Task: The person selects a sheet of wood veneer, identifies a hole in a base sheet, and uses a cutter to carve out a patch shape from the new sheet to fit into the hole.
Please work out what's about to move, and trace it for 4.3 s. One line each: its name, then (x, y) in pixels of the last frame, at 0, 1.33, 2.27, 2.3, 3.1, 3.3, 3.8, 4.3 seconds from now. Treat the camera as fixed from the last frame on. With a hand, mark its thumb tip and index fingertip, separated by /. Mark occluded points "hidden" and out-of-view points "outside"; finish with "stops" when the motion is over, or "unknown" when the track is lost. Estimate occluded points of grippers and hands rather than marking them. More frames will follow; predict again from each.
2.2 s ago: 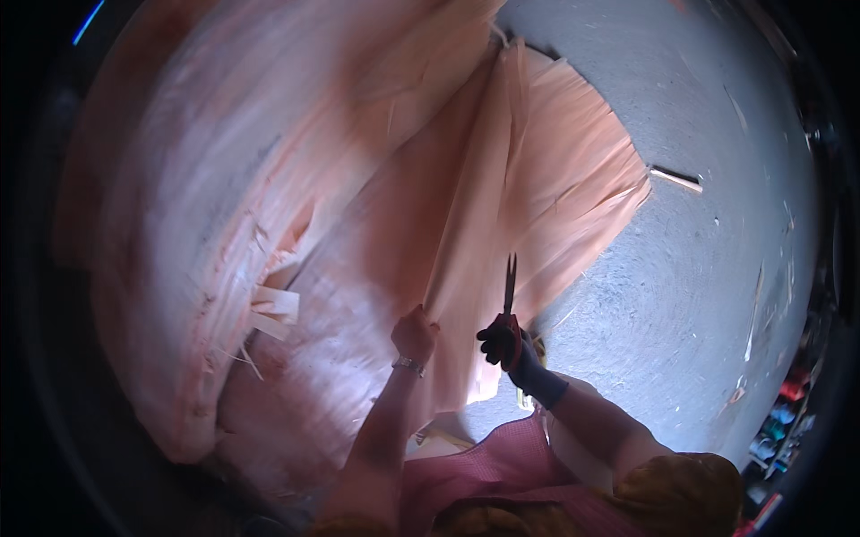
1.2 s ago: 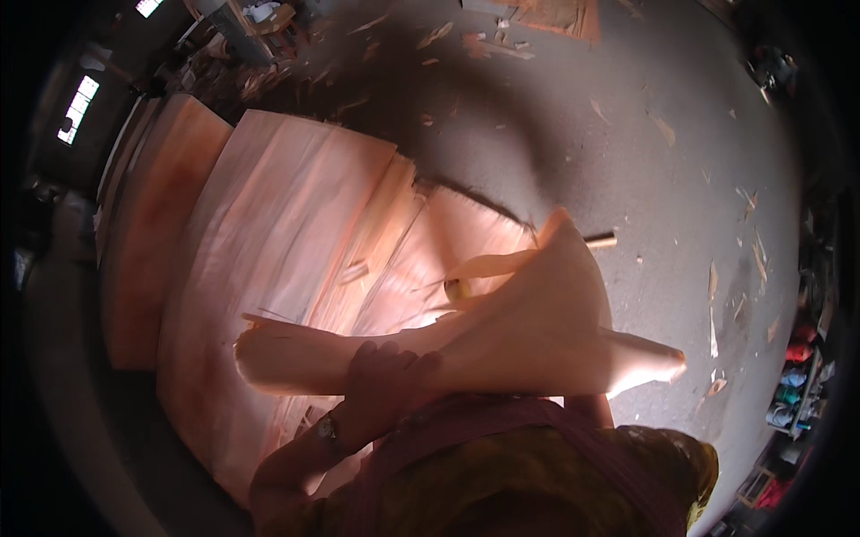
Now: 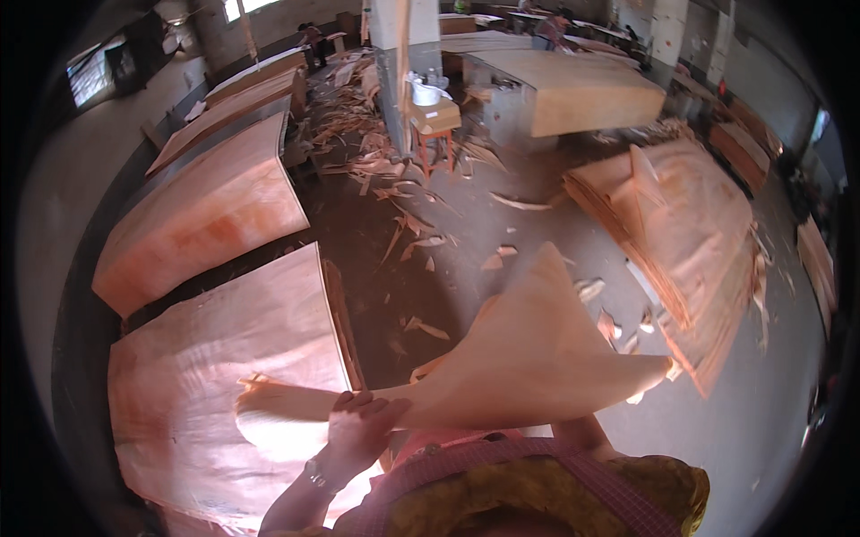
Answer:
red-handled scissors: hidden hidden hidden hidden (382, 66) (384, 65) (383, 61) (348, 82)
bundle of thin veneer sheets: (504, 362) (319, 120) (328, 62) (330, 61) (396, 81) (391, 91) stops
left hand: (398, 424)/(406, 407) (277, 91)/(278, 88) (301, 57)/(300, 56) (304, 58)/(302, 57) (375, 63)/(379, 67) (375, 70)/(378, 77) (364, 75)/(363, 79) (366, 72)/(379, 66)
right hand: (530, 368)/(523, 371) (290, 103)/(291, 110) (328, 30)/(330, 34) (329, 29)/(332, 32) (380, 64)/(385, 65) (382, 64)/(387, 65) (381, 60)/(385, 58) (344, 76)/(345, 78)

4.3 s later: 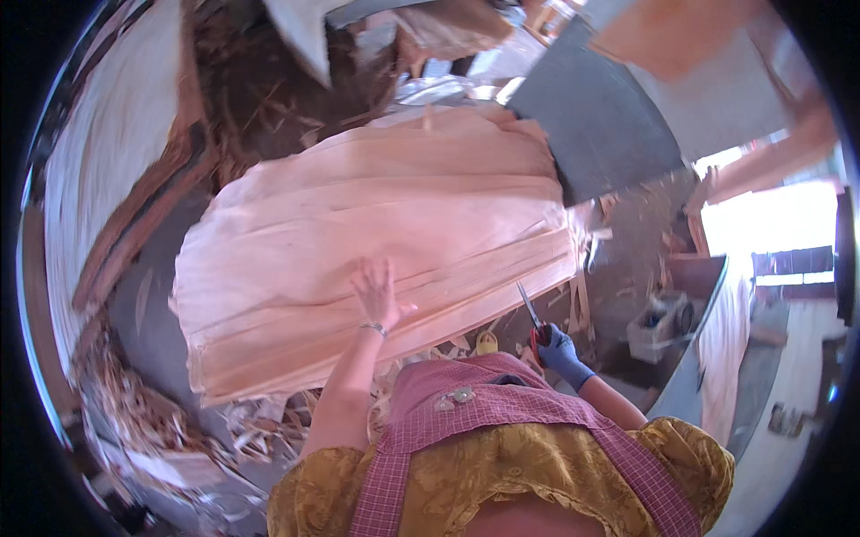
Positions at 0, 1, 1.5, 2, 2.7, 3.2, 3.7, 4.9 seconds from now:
red-handled scissors: (535, 321) (615, 363) (649, 324) (657, 328) (669, 333) hidden hidden hidden
dark utility knife: (703, 383) (703, 383) (703, 383) (703, 383) (697, 386) (727, 346) (705, 358) (754, 298)
long thin bamboo stick: (711, 404) (711, 404) (711, 404) (711, 404) (711, 404) (713, 367) (726, 346) (725, 280)
large veneer sheet with a hole: (723, 355) (723, 355) (723, 355) (723, 355) (723, 355) (723, 355) (723, 355) (750, 330)
left hand: (413, 308)/(385, 256) (452, 314)/(433, 298) (526, 286)/(516, 277) (600, 286)/(595, 279) (661, 259)/(658, 255) (720, 321)/(712, 326) (721, 305)/(719, 299) (724, 284)/(721, 285)
right hand: (534, 341)/(543, 332) (619, 362)/(615, 364) (659, 328)/(656, 328) (650, 327)/(642, 338) (686, 388)/(688, 391) (720, 349)/(714, 345) (699, 351)/(695, 367) (749, 294)/(746, 303)

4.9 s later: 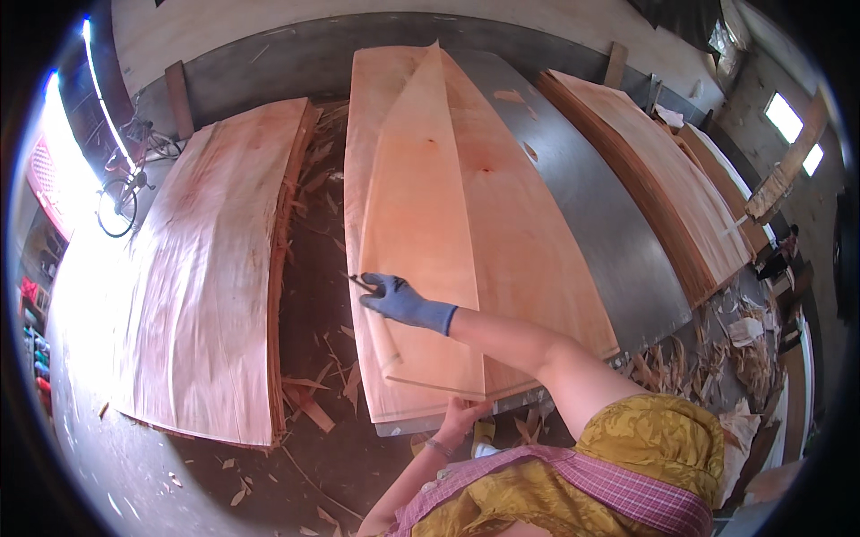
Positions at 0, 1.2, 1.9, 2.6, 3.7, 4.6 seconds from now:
dark utility knife: (365, 283) (650, 276) hidden hidden hidden (692, 394)
long thin bamboo stick: (423, 385) (655, 320) hidden hidden (652, 259) hidden
large veneer sheet with a hole: (443, 235) (521, 236) (579, 230) (613, 258) (601, 224) (631, 225)
left hand: (492, 402)/(486, 399) (412, 446)/(430, 417) (502, 376)/(503, 377) (568, 353)/(571, 355) (586, 349)/(587, 357) (611, 294)/(597, 282)
right hand: (360, 299)/(363, 279) (640, 288)/(633, 289) (671, 295)/(669, 292) (682, 289)/(683, 295) (661, 354)/(660, 358) (685, 397)/(685, 395)

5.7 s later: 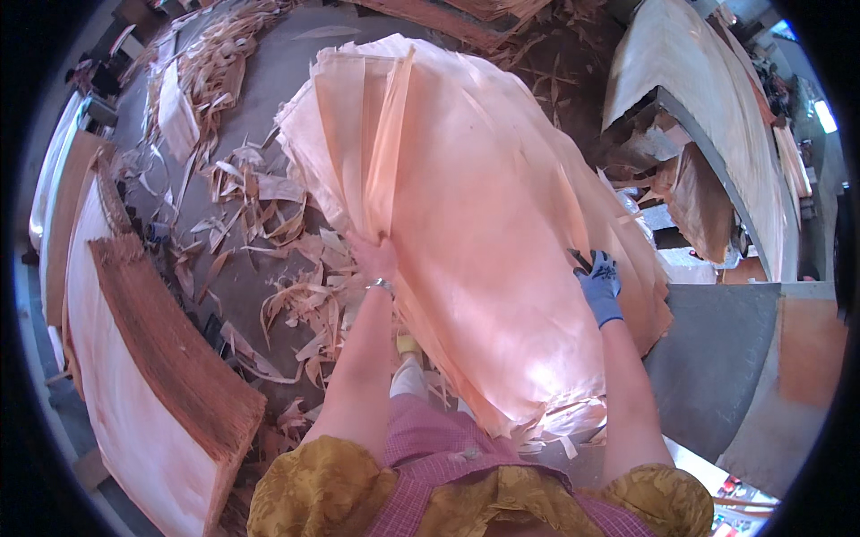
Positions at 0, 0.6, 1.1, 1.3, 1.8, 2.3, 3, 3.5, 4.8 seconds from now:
bundle of thin veneer sheets: (464, 242) (454, 226) (457, 219) (462, 215) (479, 222) (500, 233) (505, 254) (504, 257) (501, 262)
dark utility knife: (582, 262) (583, 267) (571, 272) (576, 272) (592, 318) (604, 357) (599, 396) (606, 365) (586, 370)
left hand: (382, 236)/(348, 227) (354, 238)/(354, 238) (355, 245)/(351, 245) (361, 251)/(359, 253) (362, 258)/(361, 260) (356, 252)/(356, 256) (353, 249)/(354, 253) stops
right hand: (577, 272)/(595, 251) (575, 277)/(600, 261) (573, 279)/(591, 262) (574, 276)/(599, 263) (583, 321)/(623, 308) (606, 353)/(627, 357) (590, 385)/(602, 394) (602, 369)/(619, 356) (594, 380)/(604, 365)

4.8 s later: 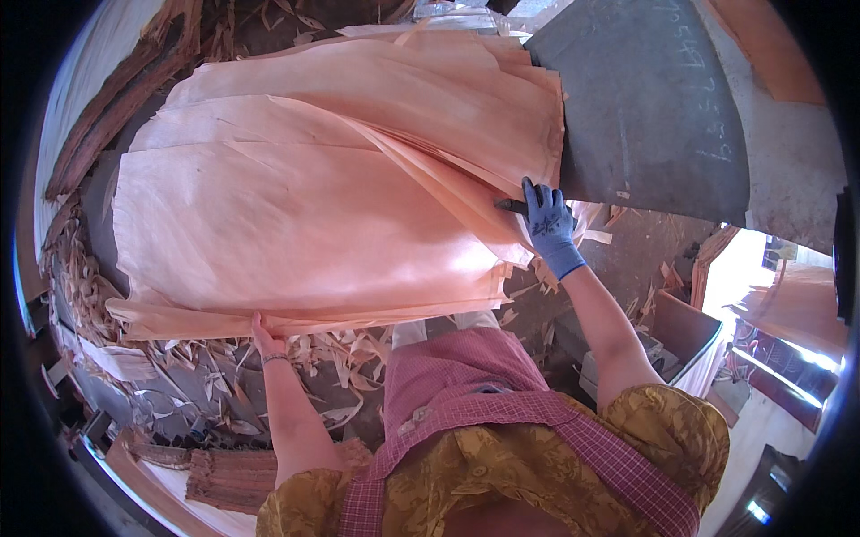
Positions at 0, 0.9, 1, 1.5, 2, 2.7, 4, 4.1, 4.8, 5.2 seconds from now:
bundle of thin veneer sheets: (336, 208) (334, 205) (333, 208) (307, 218) (244, 260) (514, 465) stops
dark utility knife: (513, 207) (509, 225) (536, 197) (487, 111) (431, 240) (628, 201) outside outside outside outside
small rectangular veneer sheet: hidden hidden hidden (473, 81) (382, 171) (323, 217) outside outside outside outside
left hand: (255, 310)/(260, 309) (256, 313)/(262, 310) (255, 318)/(260, 312) (272, 326)/(279, 319) (257, 276)/(271, 284) (205, 268)/(209, 261) outside outside outside/(624, 534) outside/(635, 534)
right hand: (532, 208)/(528, 186) (513, 227)/(521, 212) (542, 199)/(545, 183) (476, 111)/(487, 79) (444, 241)/(429, 222) (618, 217)/(618, 189) outside outside outside outside

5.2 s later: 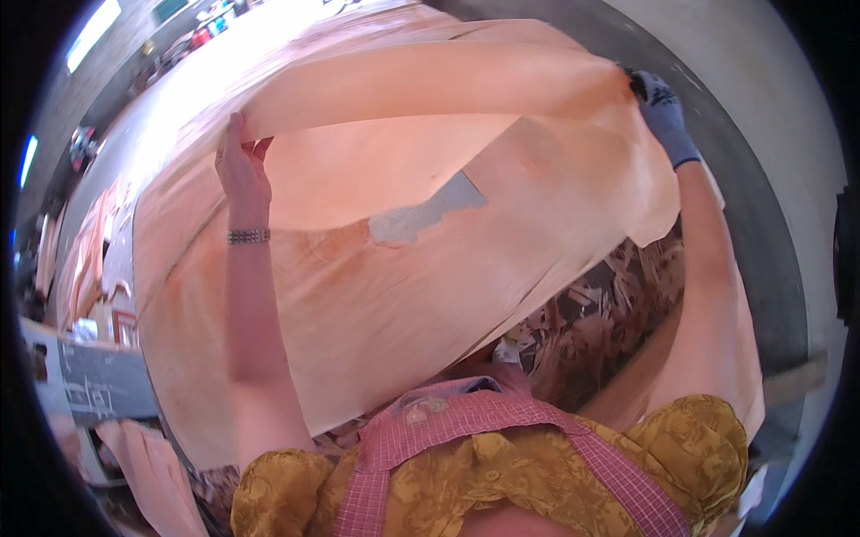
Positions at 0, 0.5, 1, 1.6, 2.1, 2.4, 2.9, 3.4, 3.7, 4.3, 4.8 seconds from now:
dark utility knife: (634, 81) (591, 94) (566, 136) (491, 178) (368, 226) (344, 239) (393, 256) (454, 254) (507, 229) (426, 183) (349, 223)
small rectangular veneer sheet: (443, 114) (452, 142) (467, 182) (461, 192) (442, 192) (442, 192) (442, 192) (458, 197) (462, 191) (436, 197) (424, 186)
left hand: (239, 119)/(247, 112) (384, 228)/(389, 225) (438, 237)/(444, 243) (448, 255)/(454, 265) (362, 251)/(335, 242) (340, 247)/(327, 235) (342, 252)/(328, 238) (374, 244)/(356, 235) (368, 248)/(353, 239) (373, 247)/(357, 237) (359, 225)/(323, 209)
right hand: (639, 88)/(636, 77) (605, 97)/(599, 89) (578, 139)/(571, 129) (500, 176)/(491, 166) (378, 232)/(383, 224) (358, 244)/(356, 234) (407, 263)/(405, 251) (467, 255)/(466, 247) (522, 223)/(515, 222) (434, 181)/(431, 180) (350, 226)/(347, 224)

